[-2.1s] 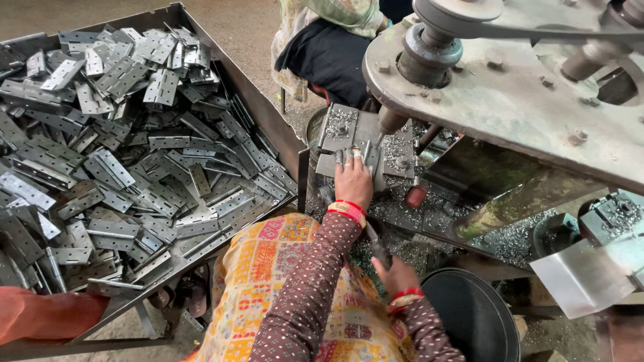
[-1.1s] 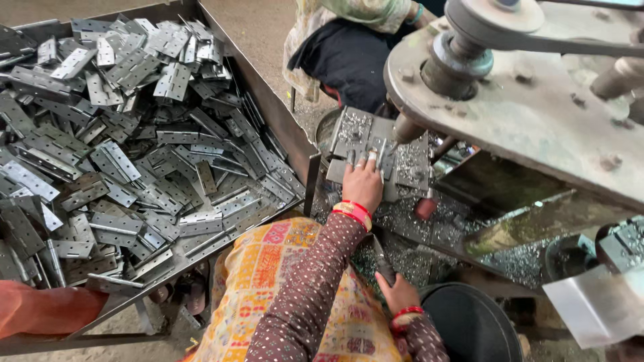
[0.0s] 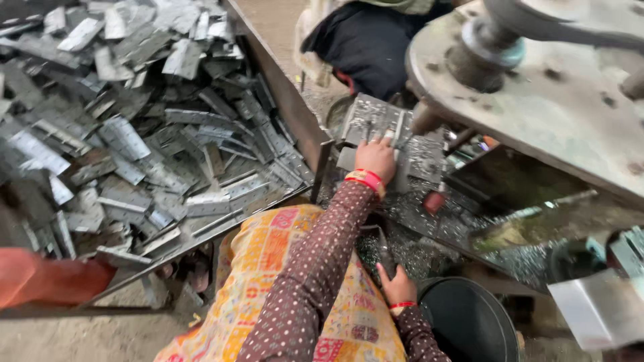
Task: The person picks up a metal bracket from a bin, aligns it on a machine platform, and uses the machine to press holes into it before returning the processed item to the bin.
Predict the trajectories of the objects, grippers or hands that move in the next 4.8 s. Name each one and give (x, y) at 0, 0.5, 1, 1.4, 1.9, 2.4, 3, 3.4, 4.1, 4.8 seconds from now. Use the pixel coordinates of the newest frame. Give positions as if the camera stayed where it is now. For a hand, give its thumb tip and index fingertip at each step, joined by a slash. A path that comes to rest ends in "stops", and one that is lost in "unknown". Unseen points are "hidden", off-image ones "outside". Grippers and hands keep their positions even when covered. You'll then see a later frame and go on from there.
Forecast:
black-handled machine lever: (387, 261) (395, 260) (403, 258) (410, 256) (404, 258) (393, 267) (395, 267) (392, 267) (391, 263) (404, 254)
steel hinge with holes: (396, 131) (411, 128) (411, 128) (411, 128) (411, 128) (411, 128) (411, 128) (411, 128) hidden hidden
steel hinge with holes: hidden hidden (173, 189) (381, 179) (400, 164) (403, 161) (408, 154) (408, 142) (409, 133) (409, 175)
left hand: (391, 160)/(389, 161) (222, 188)/(217, 184) (177, 194)/(176, 188) (384, 201)/(389, 186) (396, 185)/(394, 181) (398, 183)/(394, 179) (401, 176)/(398, 176) (400, 164)/(399, 164) (399, 160)/(397, 164) (412, 196)/(415, 189)

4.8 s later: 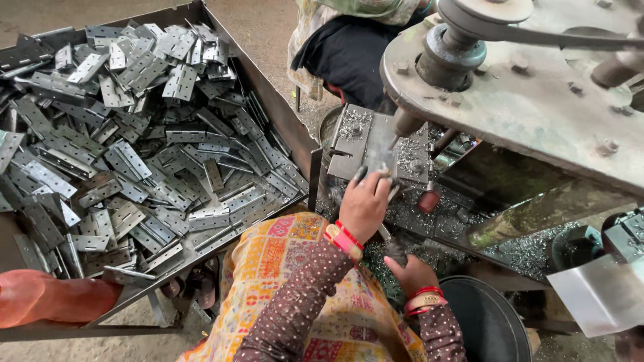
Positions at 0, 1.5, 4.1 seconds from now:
black-handled machine lever: (395, 252) (393, 266) (415, 252)
steel hinge with holes: (380, 173) (379, 164) (381, 129)
left hand: (386, 193)/(387, 186) (375, 183)/(374, 179) (157, 209)/(156, 208)
right hand: (386, 259)/(399, 266) (383, 269)/(400, 274) (397, 246)/(414, 259)

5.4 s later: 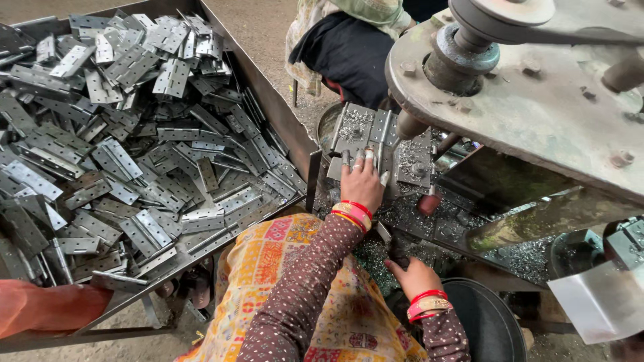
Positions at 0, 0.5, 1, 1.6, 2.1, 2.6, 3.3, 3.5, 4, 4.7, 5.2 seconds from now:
black-handled machine lever: (399, 255) (390, 260) (385, 271) (384, 267) (393, 261) (396, 255) (395, 259) (398, 256) (394, 257) (396, 255) (391, 262)
steel hinge with holes: (378, 161) (378, 155) (380, 161) (382, 149) (383, 145) (384, 141) (381, 167) (385, 200) (371, 166) (380, 159) (381, 161)
left hand: (383, 175)/(372, 167) (374, 174)/(372, 169) (375, 175)/(371, 171) (378, 172)/(375, 167) (379, 163)/(378, 162) (375, 170)/(373, 171) (378, 197)/(378, 193) (377, 217)/(378, 205) (379, 182)/(379, 168) stops
right hand: (388, 262)/(407, 267) (381, 266)/(398, 270) (376, 270)/(391, 277) (376, 271)/(390, 276) (385, 267)/(402, 271) (386, 265)/(402, 273) (385, 266)/(403, 272) (385, 263)/(401, 270) (384, 261)/(401, 266) (385, 261)/(401, 267) (380, 265)/(397, 270)

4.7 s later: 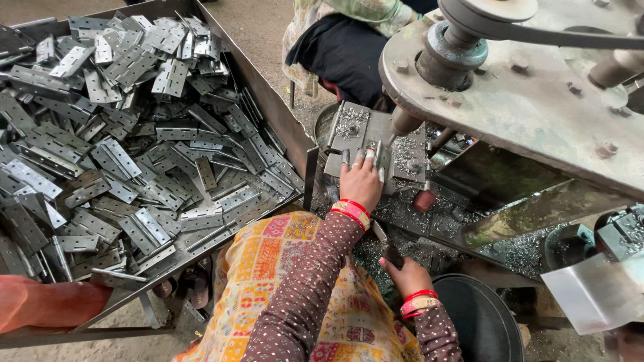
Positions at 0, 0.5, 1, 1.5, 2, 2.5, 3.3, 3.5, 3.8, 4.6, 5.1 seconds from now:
black-handled machine lever: (392, 254) (388, 261) (384, 267) (386, 266) (388, 262) (396, 245) (400, 251) (392, 262) (400, 246) (387, 258) (412, 246)
steel hinge with holes: (376, 159) (377, 161) (377, 152) (379, 143) (381, 137) stops
left hand: (377, 178)/(372, 170) (373, 176)/(371, 168) (373, 171)/(371, 169) (373, 163)/(372, 162) (377, 162)/(375, 162) (376, 165)/(374, 166) (376, 160)/(372, 161) (375, 157)/(372, 159) (374, 162)/(370, 164) (368, 165)/(367, 163) (205, 206)/(197, 196)
right hand: (382, 260)/(398, 266) (377, 264)/(394, 269) (374, 269)/(389, 275) (375, 268)/(390, 274) (381, 266)/(398, 271) (387, 253)/(404, 258) (389, 257)/(406, 263) (382, 267)/(399, 273) (389, 255)/(406, 260) (381, 266)/(396, 272) (381, 247)/(400, 250)

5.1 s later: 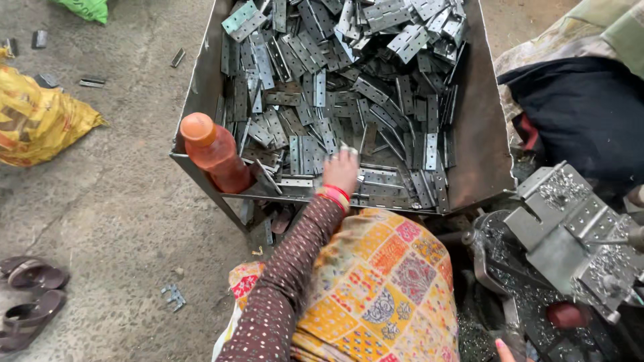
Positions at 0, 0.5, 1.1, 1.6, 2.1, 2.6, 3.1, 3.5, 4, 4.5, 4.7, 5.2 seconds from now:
black-handled machine lever: (515, 342) (518, 349) (509, 345) (510, 343) (497, 335) (493, 333) (473, 333) (491, 330) (465, 332) (464, 335) (471, 334) (466, 331)
steel hinge with holes: hidden hidden (347, 154) (349, 167) (454, 221) (557, 259) (564, 243) (562, 246) (566, 245) (571, 240) (573, 239) (578, 230)
left hand: (353, 164)/(352, 151) (335, 134)/(335, 123) (340, 164)/(348, 138) (346, 173)/(353, 162) (440, 227)/(454, 224) (527, 284)/(531, 273) (541, 264)/(540, 254) (541, 260)/(537, 252) (543, 260)/(537, 254) (550, 259)/(546, 251) (546, 258)/(542, 253) (551, 248)/(544, 246)
right hand: (480, 317)/(494, 333) (496, 333)/(509, 349) (489, 339)/(500, 344) (491, 337)/(508, 355) (486, 334)/(491, 349) (481, 332)/(494, 352) (465, 330)/(474, 347) (477, 330)/(484, 344) (457, 328)/(462, 341) (457, 329)/(463, 344) (462, 333)/(466, 346) (456, 331)/(462, 346)

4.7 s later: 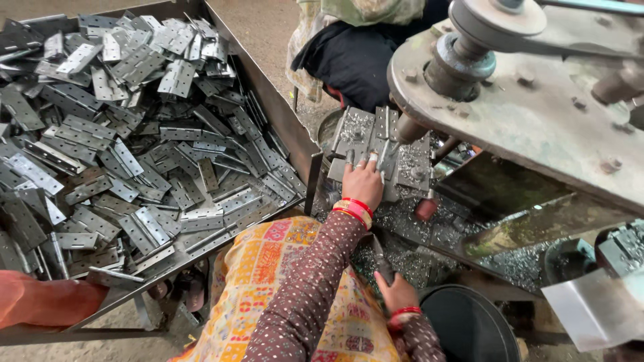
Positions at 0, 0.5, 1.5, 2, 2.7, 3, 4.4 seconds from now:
black-handled machine lever: (385, 268) (382, 268) (393, 261) (393, 257) (391, 258) (388, 266) (382, 271)
steel hinge with holes: (383, 157) (383, 149) (384, 176) (382, 162) (381, 164) (380, 167) (381, 155)
left hand: (378, 181)/(375, 179) (377, 171)/(375, 172) (382, 206)/(379, 200) (398, 183)/(397, 175) (377, 187)/(375, 182) (376, 186)/(375, 182) (377, 177)/(375, 177)
right hand: (377, 273)/(390, 279) (374, 275)/(388, 282) (385, 268)/(402, 276) (385, 265)/(399, 271) (382, 267)/(401, 275) (380, 271)/(395, 277) (373, 276)/(387, 282)

